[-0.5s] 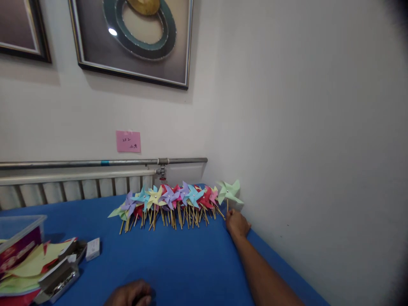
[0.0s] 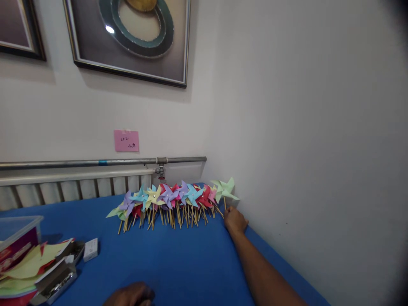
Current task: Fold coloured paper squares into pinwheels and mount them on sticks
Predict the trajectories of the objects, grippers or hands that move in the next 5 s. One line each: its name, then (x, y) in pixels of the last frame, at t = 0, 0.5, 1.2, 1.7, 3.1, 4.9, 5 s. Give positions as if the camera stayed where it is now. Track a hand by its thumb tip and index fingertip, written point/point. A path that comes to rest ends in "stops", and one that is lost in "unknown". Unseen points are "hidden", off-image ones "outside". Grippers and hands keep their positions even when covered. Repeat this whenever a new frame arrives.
light green pinwheel paper: (224, 190) (191, 190) (146, 229) (150, 224) (230, 204) (242, 221) (240, 221)
thin wooden stick: (225, 204) (193, 212) (154, 259) (158, 253) hidden (165, 268) (165, 268)
right hand: (228, 210)/(225, 214) (193, 219)/(192, 223) (160, 263)/(157, 272) (163, 256)/(160, 264) (225, 210)/(224, 213) (253, 213)/(250, 215) (248, 209)/(247, 211)

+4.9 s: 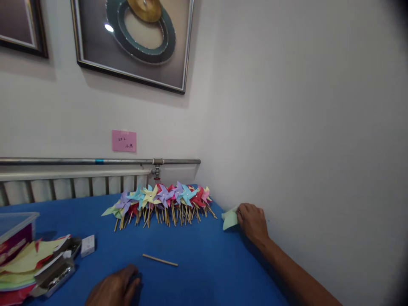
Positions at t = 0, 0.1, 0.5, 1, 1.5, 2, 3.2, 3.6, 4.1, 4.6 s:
light green pinwheel paper: (230, 218) (228, 218) (173, 226) (148, 254) (140, 252) (137, 253) (135, 267) stops
right hand: (239, 211)/(237, 213) (236, 208)/(234, 209) (184, 209)/(188, 213) (158, 236)/(159, 237) (162, 222)/(143, 230) (151, 235)/(139, 234) (145, 244)/(137, 246) (148, 238)/(139, 240) (135, 259)/(138, 247) (138, 257)/(139, 246)

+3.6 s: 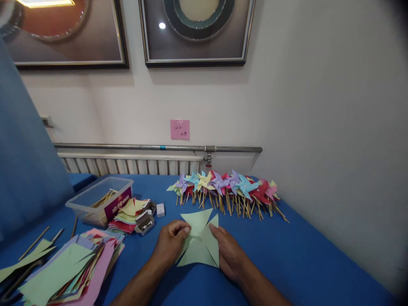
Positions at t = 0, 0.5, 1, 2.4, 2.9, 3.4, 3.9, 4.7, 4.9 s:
light green pinwheel paper: (199, 240) (198, 241) (197, 240) (194, 244) (197, 248) (196, 250) stops
right hand: (207, 221)/(198, 220) (196, 235)/(197, 226) (199, 235)/(198, 225) (213, 215)/(205, 219) (201, 230)/(203, 219) (199, 237)/(200, 234) (199, 231)/(199, 234) (200, 237)/(194, 227) (199, 232)/(193, 229)

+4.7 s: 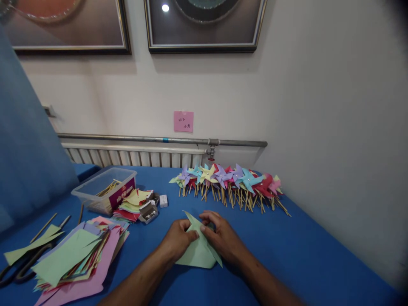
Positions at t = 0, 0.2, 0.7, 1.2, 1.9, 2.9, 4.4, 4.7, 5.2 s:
light green pinwheel paper: (200, 241) (199, 240) (197, 239) (199, 238) (198, 238) (193, 221) (197, 224) (195, 221) (196, 224)
left hand: (202, 234)/(201, 232) (202, 234)/(199, 234) (201, 231)/(200, 230) (203, 229)/(197, 233) (203, 227)/(197, 231) (197, 219)/(193, 221) (196, 219)/(194, 223) (192, 216)/(191, 221) (195, 219)/(193, 224)
right hand: (203, 227)/(197, 218) (202, 223)/(196, 219) (201, 225)/(197, 219) (201, 217)/(201, 220) (201, 218)/(203, 218) (196, 224)/(198, 233) (208, 218)/(207, 210) (214, 220)/(205, 211) (207, 229)/(205, 231)

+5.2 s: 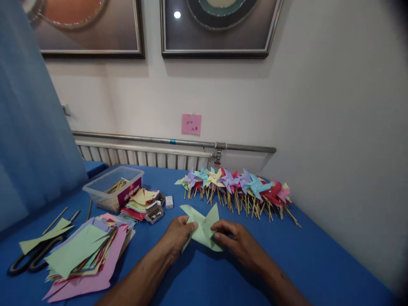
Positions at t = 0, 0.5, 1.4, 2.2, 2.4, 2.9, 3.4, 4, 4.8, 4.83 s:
light green pinwheel paper: (203, 228) (204, 229) (204, 229) (203, 228) (202, 226) (205, 228) (209, 227) (237, 209) (220, 221) (218, 221)
left hand: (202, 223)/(200, 227) (205, 227)/(203, 230) (207, 225)/(203, 232) (205, 226)/(203, 228) (204, 224)/(202, 226) (208, 227)/(208, 229) (208, 227)/(201, 231) (189, 222)/(190, 227) (158, 211)/(156, 218) (158, 211)/(156, 218)
right hand: (214, 233)/(212, 235) (208, 226)/(209, 233) (207, 229)/(210, 234) (207, 229)/(209, 215) (207, 224)/(217, 205) (205, 227)/(209, 211) (210, 225)/(211, 217) (237, 209)/(240, 202) (219, 219)/(222, 212) (219, 219)/(221, 213)

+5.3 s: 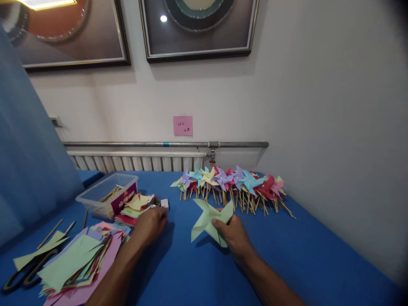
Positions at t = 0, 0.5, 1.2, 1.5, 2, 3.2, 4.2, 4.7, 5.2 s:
light green pinwheel paper: (212, 220) (214, 219) (213, 218) (213, 220) (209, 224) (204, 229) (202, 230) stops
left hand: (163, 219)/(165, 222) (175, 231)/(179, 236) (178, 236)/(179, 242) (179, 235)/(180, 240) (197, 230)/(198, 235) (196, 227)/(195, 234) (193, 229)/(195, 234) (192, 228)/(194, 232) (200, 226)/(196, 224)
right hand: (211, 218)/(214, 212) (212, 216)/(216, 210) (212, 217)/(215, 211) (212, 217)/(215, 212) (206, 221)/(209, 217) (198, 225)/(201, 222) (198, 227)/(200, 226) (196, 226)/(200, 224) (199, 226)/(204, 221)

